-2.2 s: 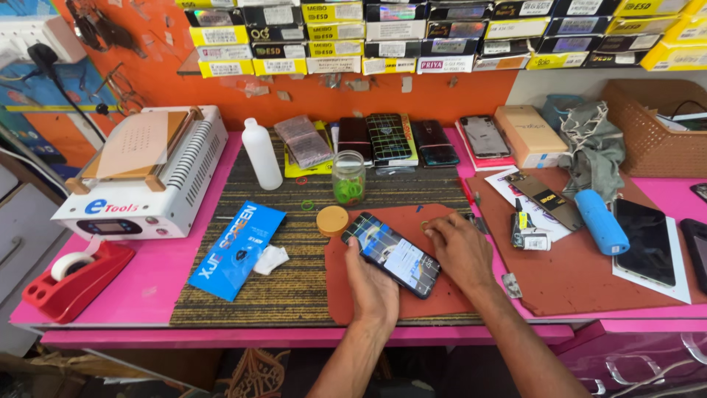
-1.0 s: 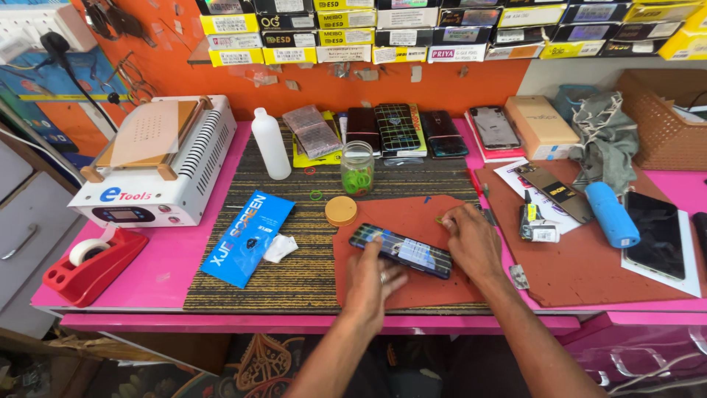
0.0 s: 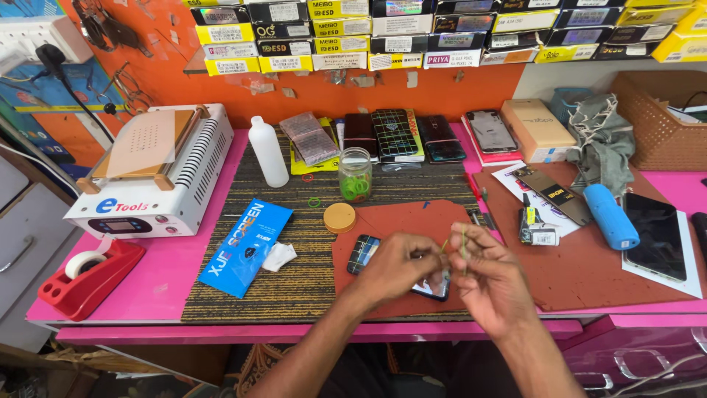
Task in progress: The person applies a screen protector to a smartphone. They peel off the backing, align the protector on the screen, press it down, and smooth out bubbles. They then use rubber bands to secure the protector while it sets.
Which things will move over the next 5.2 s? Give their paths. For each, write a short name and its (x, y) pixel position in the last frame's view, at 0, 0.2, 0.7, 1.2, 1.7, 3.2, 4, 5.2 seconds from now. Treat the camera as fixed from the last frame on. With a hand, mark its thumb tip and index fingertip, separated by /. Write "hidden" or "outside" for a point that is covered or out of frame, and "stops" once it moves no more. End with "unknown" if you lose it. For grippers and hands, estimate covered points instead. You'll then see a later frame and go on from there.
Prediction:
smartphone with grid-patterned screen film: (399, 269) (403, 269) (408, 282) (410, 261) (419, 238) (412, 267) (414, 250) (419, 253)
thin green rubber band: (454, 245) (472, 241) (433, 276) (456, 253) (482, 230) hidden hidden hidden
left hand: (437, 261)/(439, 264) (410, 293)/(421, 230) (415, 279)/(423, 262) (421, 249)/(417, 235) (417, 213)/(420, 210) (408, 239)/(410, 236) (341, 170)/(345, 148) (401, 197)/(402, 191)
right hand: (474, 252)/(463, 228) (469, 250)/(463, 225) (428, 281)/(431, 248) (448, 277)/(445, 260) (556, 238)/(547, 241) (465, 237)/(463, 221) (415, 273)/(442, 225) (424, 262)/(457, 221)

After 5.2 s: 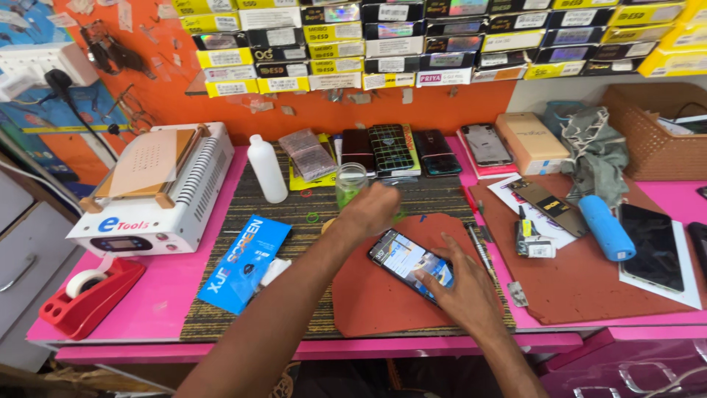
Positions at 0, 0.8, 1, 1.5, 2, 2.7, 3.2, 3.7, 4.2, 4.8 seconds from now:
smartphone with grid-patterned screen film: (412, 266) (412, 268) (420, 272) (419, 273) (408, 274) (421, 252) (411, 221) (429, 269) (418, 278) (415, 279)
thin green rubber band: hidden hidden (412, 233) (453, 247) (446, 266) (436, 290) (471, 245) hidden hidden hidden
left hand: (393, 211)/(394, 206) (371, 212)/(373, 209) (408, 233)/(405, 232) (431, 262)/(429, 256) (392, 290)/(404, 252) (411, 258)/(409, 251) (406, 227)/(406, 222) (410, 275)/(419, 259) (416, 271)/(415, 259) (390, 251)/(403, 259)
right hand: (418, 275)/(449, 233) (420, 274)/(448, 236) (433, 266)/(445, 237) (492, 254)/(481, 245) (435, 288)/(447, 247) (432, 297)/(433, 285) (530, 251)/(512, 234) (438, 272)/(425, 255) (466, 245)/(470, 233) (442, 267)/(442, 260)

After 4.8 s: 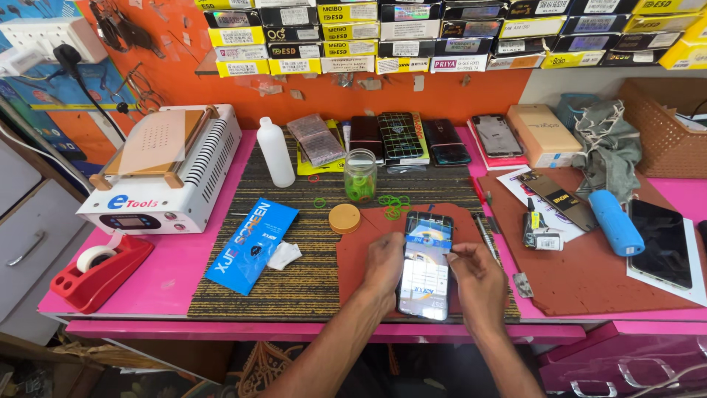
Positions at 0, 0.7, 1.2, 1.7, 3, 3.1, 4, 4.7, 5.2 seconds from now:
smartphone with grid-patterned screen film: (425, 266) (420, 269) (416, 267) (392, 272) (405, 280) (405, 280) (418, 283) (428, 263) (446, 251)
thin green rubber band: hidden hidden hidden (411, 204) (409, 255) (399, 249) (444, 273) (476, 268) (500, 264)
left hand: (402, 238)/(414, 247) (396, 256)/(406, 248) (392, 255)/(399, 250) (383, 286)/(381, 276) (388, 253)/(389, 261) (361, 242)/(365, 249) (419, 302)/(412, 262) (426, 261)/(421, 249) (437, 239)/(439, 240)
right hand: (453, 256)/(453, 249) (449, 259)/(444, 252) (453, 257)/(445, 250) (431, 207)/(414, 197) (420, 255)/(418, 249) (437, 253)/(437, 238) (433, 275)/(443, 243) (455, 287)/(454, 277) (542, 254)/(530, 249)

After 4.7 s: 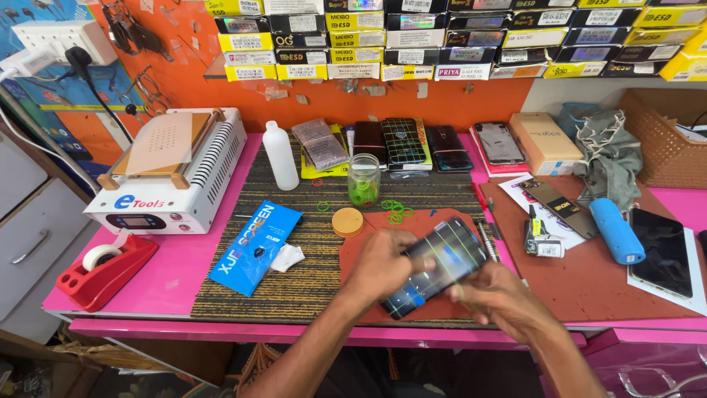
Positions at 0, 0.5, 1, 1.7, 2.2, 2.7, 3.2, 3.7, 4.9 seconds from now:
smartphone with grid-patterned screen film: (431, 266) (450, 254) (434, 254) (426, 257) (433, 274) (412, 289) (418, 297) (414, 286) (411, 294)
thin green rubber band: (478, 272) (502, 268) (484, 267) (484, 275) hidden hidden hidden hidden hidden
left hand: (429, 265)/(423, 253) (440, 243)/(442, 244) (452, 267)/(429, 225) (447, 274)/(428, 222) (409, 294)/(424, 265) (421, 302)/(438, 265) (407, 257)/(450, 278) (378, 224)/(447, 263) (386, 232)/(444, 268)
right hand: (457, 291)/(456, 281) (543, 259)/(532, 253) (509, 240)/(475, 227) (501, 252)/(467, 237) (440, 279)/(433, 263) (459, 245)/(451, 230) (479, 260)/(470, 251) (461, 276)/(453, 272) (460, 283)/(451, 279)

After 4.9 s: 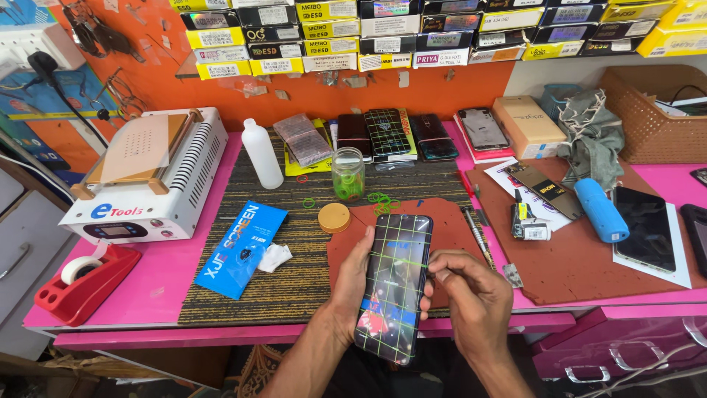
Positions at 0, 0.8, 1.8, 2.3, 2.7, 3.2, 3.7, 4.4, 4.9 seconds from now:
smartphone with grid-patterned screen film: (393, 287) (389, 281) (391, 270) (385, 265) (380, 263) (394, 259) (412, 240) stops
left hand: (366, 225)/(426, 258) (362, 222)/(418, 253) (360, 245)/(416, 245) (349, 231)/(403, 232) (344, 230)/(397, 233) (366, 229)/(411, 232) (386, 219)/(408, 210) (389, 231)/(409, 212) (397, 253)/(413, 207)
right hand: (443, 272)/(434, 269) (426, 279)/(427, 264) (417, 282)/(426, 251) (425, 289)/(428, 249) (411, 310)/(417, 249) (398, 295)/(427, 242) (437, 227)/(427, 229) (403, 288)/(437, 212) (427, 260)/(438, 213)

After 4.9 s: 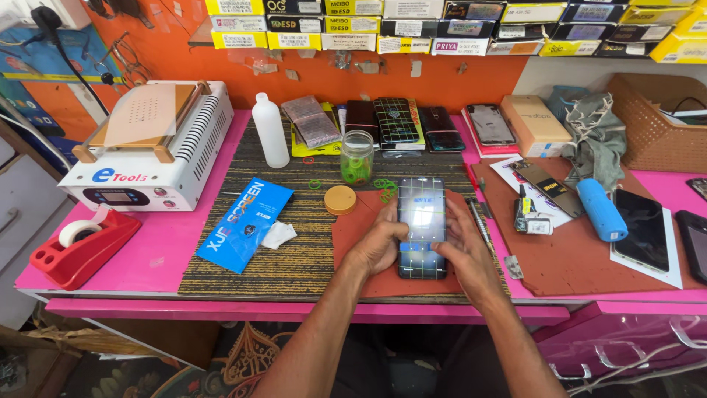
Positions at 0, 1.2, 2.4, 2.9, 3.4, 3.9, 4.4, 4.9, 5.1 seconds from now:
left hand: (406, 236)/(423, 192) (413, 237)/(425, 200) (412, 241)/(426, 199) (417, 246)/(426, 201) (416, 247)/(426, 200) (414, 245)/(427, 200) stops
right hand: (434, 244)/(447, 199) (436, 239)/(449, 203) (449, 241)/(448, 206) (435, 243)/(448, 206) (442, 243)/(450, 207) (437, 244)/(448, 206) (440, 245)/(451, 205) (417, 252)/(456, 195) (429, 253)/(454, 198)

